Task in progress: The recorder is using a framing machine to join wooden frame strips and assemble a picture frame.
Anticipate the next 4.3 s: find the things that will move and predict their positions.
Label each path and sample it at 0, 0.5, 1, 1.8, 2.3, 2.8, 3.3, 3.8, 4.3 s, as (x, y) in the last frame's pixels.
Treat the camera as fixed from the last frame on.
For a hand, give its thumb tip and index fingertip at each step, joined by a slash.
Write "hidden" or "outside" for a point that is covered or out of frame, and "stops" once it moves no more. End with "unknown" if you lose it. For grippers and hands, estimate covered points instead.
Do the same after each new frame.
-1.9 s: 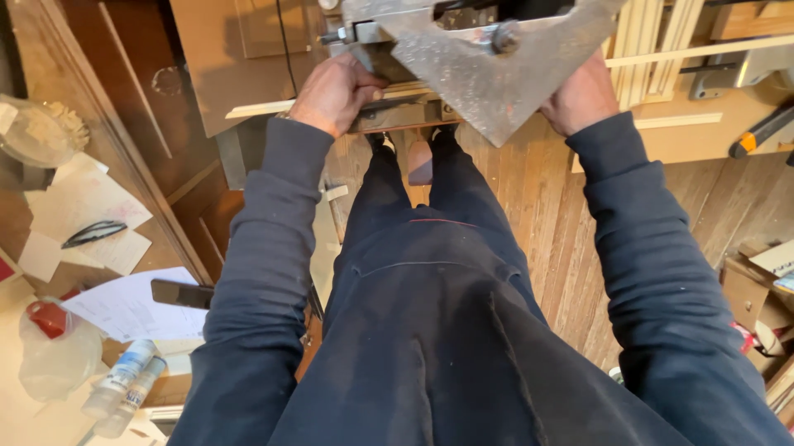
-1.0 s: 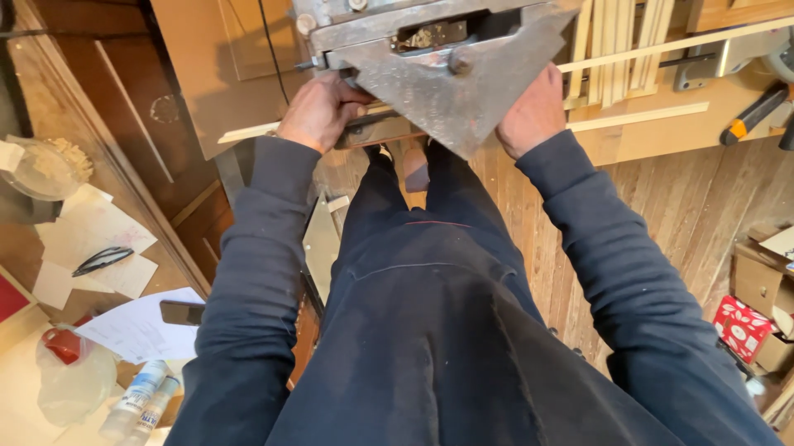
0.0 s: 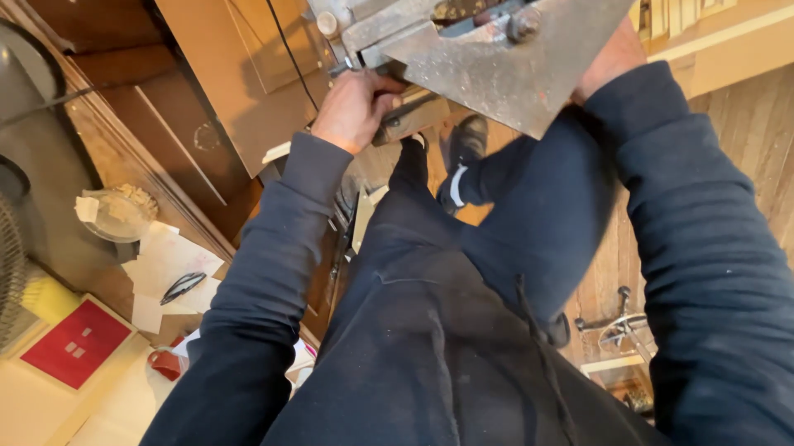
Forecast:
right hand: (538, 57)/(543, 39) (553, 57)/(552, 46) (538, 61)/(538, 49) (534, 64)/(533, 46) (537, 62)/(543, 34) (530, 65)/(542, 40) stops

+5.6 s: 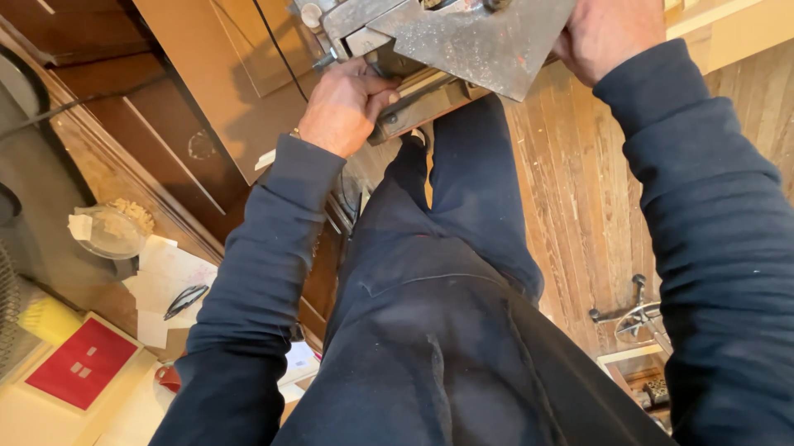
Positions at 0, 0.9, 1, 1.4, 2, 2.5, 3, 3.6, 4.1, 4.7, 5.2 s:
long thin pale wooden strip: (419, 81) (425, 76) (429, 75) (429, 75) stops
left hand: (391, 93)/(391, 83) (394, 92)/(414, 61) (394, 94)/(418, 63) (391, 96)/(417, 65) (397, 87)/(410, 66) (398, 88)/(413, 65) (401, 85)/(413, 66) (402, 86)/(414, 67) (403, 86)/(412, 66) (402, 85)/(413, 64) (402, 85)/(417, 62)
right hand: (547, 24)/(557, 12) (557, 31)/(566, 19) (558, 32)/(568, 21) (561, 33)/(569, 20) (570, 31)/(572, 20) (574, 31)/(573, 20) (571, 30)/(575, 15) (566, 28)/(577, 15) (567, 28)/(574, 13) (568, 29)/(580, 13) (576, 27)/(580, 16)

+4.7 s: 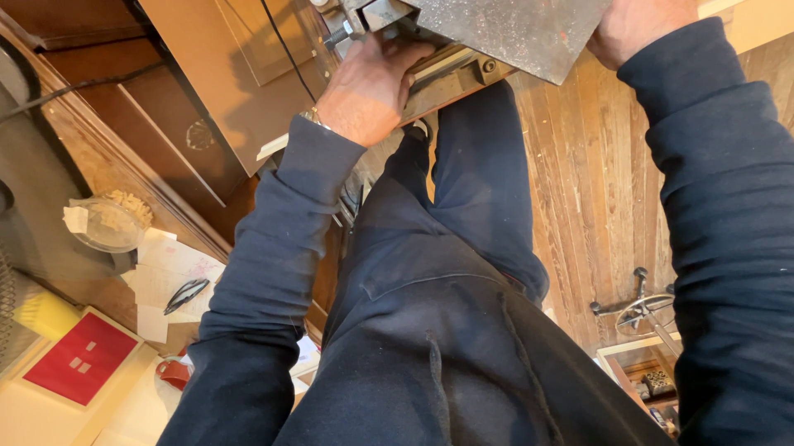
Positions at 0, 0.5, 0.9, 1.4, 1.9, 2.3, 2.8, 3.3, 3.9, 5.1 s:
long thin pale wooden strip: (444, 62) (441, 63) (443, 64) (436, 67) (425, 75) (422, 75) (420, 77) (433, 71) (435, 66) outside
left hand: (408, 76)/(419, 54) (407, 76)/(423, 52) (405, 79)/(423, 56) (404, 80)/(419, 57) (401, 85)/(419, 64) (401, 81)/(409, 62) (393, 84)/(401, 69) (394, 84)/(402, 69) (396, 81)/(403, 66) (406, 79)/(409, 63)
right hand: (577, 19)/(589, 3) (585, 17)/(589, 6) (572, 19)/(580, 3) (565, 11)/(578, 8) (549, 28)/(554, 7) (543, 31)/outside (543, 29)/(553, 3) (554, 26)/(550, 6) (546, 30)/(551, 7) (561, 17)/outside

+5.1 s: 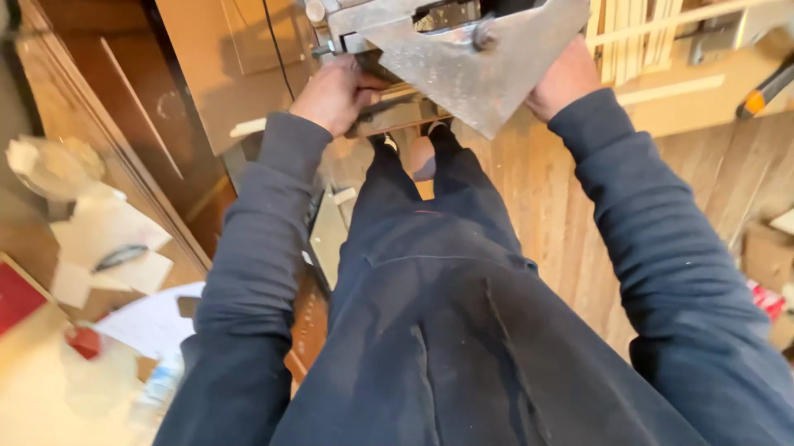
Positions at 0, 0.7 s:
long thin pale wooden strip: (600, 40) (549, 48)
right hand: (503, 77)/(506, 53) (547, 58)/(549, 42)

